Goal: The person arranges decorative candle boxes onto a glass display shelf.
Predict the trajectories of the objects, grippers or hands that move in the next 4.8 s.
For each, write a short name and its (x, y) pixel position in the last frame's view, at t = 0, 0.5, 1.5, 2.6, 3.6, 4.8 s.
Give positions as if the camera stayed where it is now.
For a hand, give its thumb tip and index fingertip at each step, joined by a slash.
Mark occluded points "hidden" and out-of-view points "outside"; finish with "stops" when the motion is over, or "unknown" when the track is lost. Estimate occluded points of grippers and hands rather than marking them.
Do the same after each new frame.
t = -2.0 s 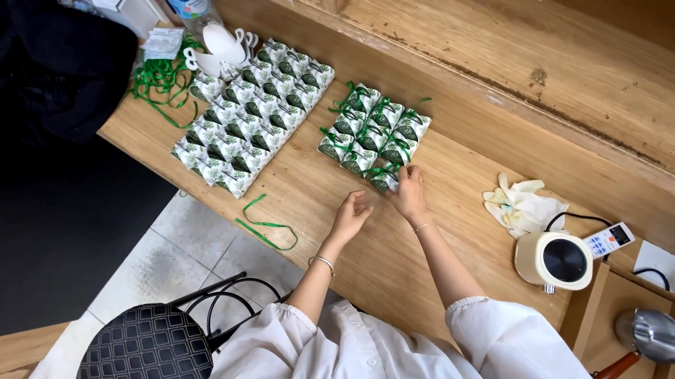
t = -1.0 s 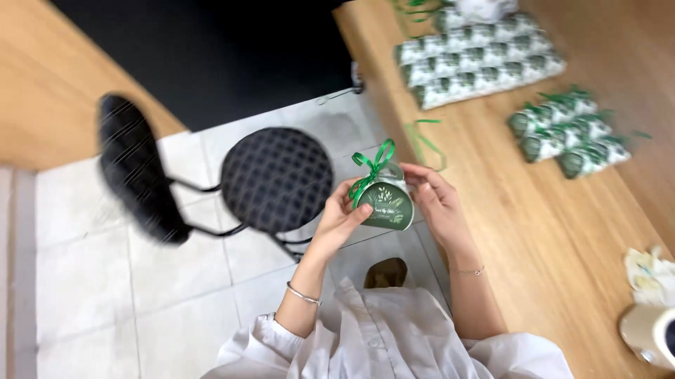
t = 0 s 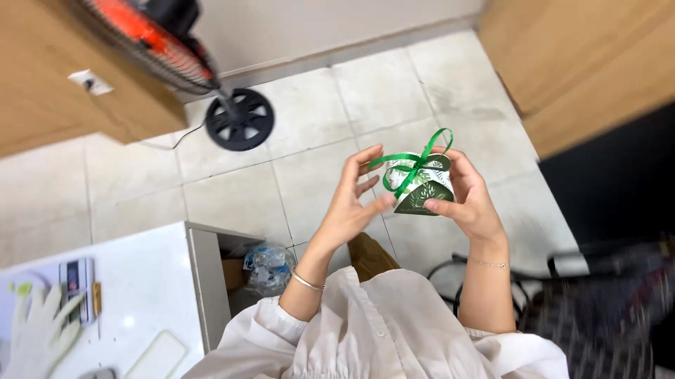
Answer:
green and white candle box with ribbon: (421, 184) (291, 80) outside outside outside outside
left hand: (397, 205)/(379, 151) (268, 108)/(268, 108) outside outside outside outside
right hand: (423, 208)/(430, 154) (314, 107)/(292, 64) outside outside outside outside

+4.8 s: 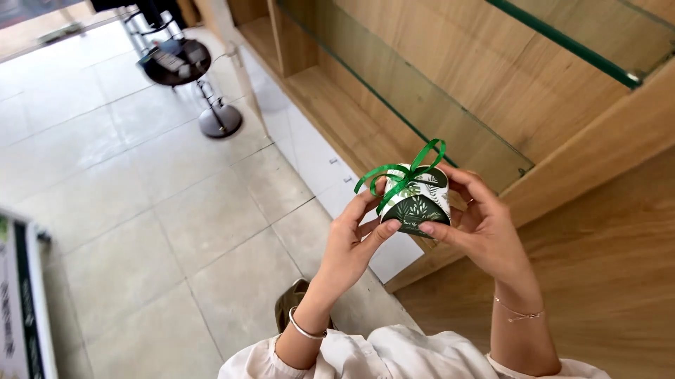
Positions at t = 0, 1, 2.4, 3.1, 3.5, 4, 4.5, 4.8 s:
green and white candle box with ribbon: (416, 200) outside outside hidden hidden hidden hidden hidden
left hand: (394, 221)/(385, 182) outside (406, 104)/(418, 69) outside outside outside outside unknown
right hand: (424, 226)/(436, 167) outside (444, 39)/outside outside unknown

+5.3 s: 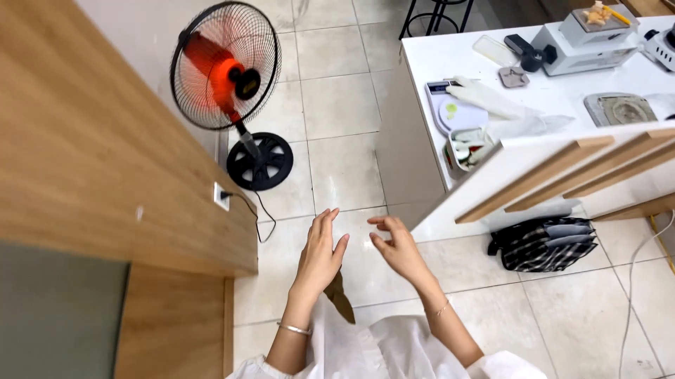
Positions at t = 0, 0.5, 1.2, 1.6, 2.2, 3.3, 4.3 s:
left hand: (348, 236)/(336, 210) (347, 83)/(345, 65) outside outside outside outside outside
right hand: (372, 234)/(370, 222) (361, 88)/(362, 82) outside outside outside outside outside

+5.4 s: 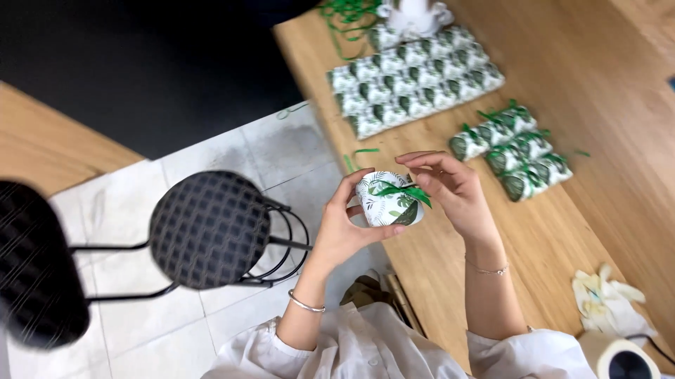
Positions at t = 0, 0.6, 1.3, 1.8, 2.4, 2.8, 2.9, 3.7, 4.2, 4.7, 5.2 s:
green and white candle box with ribbon: (389, 199) outside outside outside outside outside outside hidden hidden hidden hidden
left hand: (400, 228)/(372, 171) outside/(78, 374) outside outside outside outside outside unknown
right hand: (421, 176)/(409, 164) outside/(96, 366) outside outside outside outside outside unknown

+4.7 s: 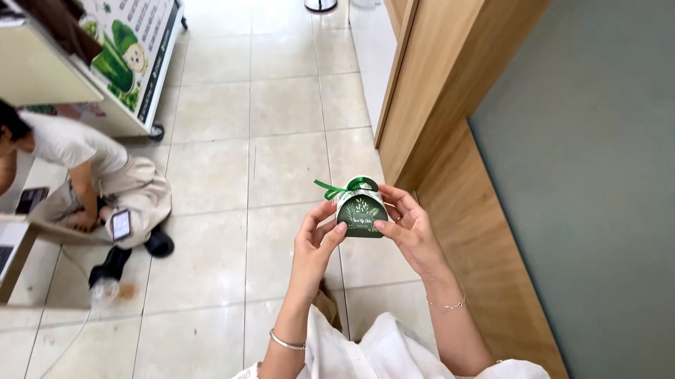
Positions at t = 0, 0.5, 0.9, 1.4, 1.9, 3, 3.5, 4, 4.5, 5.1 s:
green and white candle box with ribbon: (361, 211) (326, 38) outside outside outside outside outside outside outside hidden
left hand: (339, 224)/(331, 200) (313, 56)/(315, 48) outside outside outside outside outside outside outside (346, 53)/(355, 60)
right hand: (376, 222)/(377, 186) (338, 46)/(347, 33) outside outside outside outside outside outside outside (309, 49)/(317, 64)

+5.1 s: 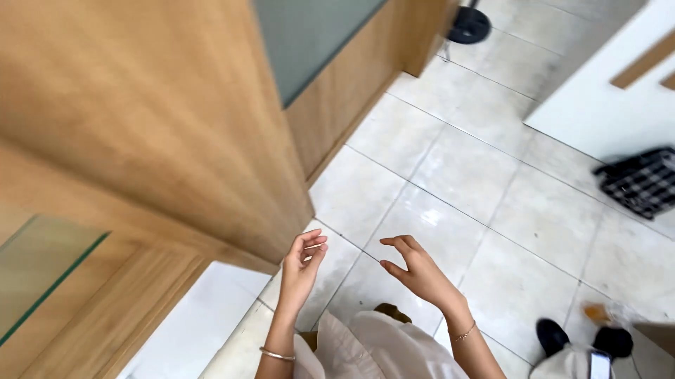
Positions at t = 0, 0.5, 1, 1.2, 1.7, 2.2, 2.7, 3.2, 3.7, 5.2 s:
left hand: (323, 247)/(320, 233) (447, 185)/(445, 174) (495, 71)/(496, 66) (509, 46)/(510, 42) outside outside outside outside outside outside
right hand: (380, 263)/(381, 243) (496, 199)/(499, 187) (531, 74)/(536, 69) (538, 47)/(543, 43) outside outside outside outside outside outside

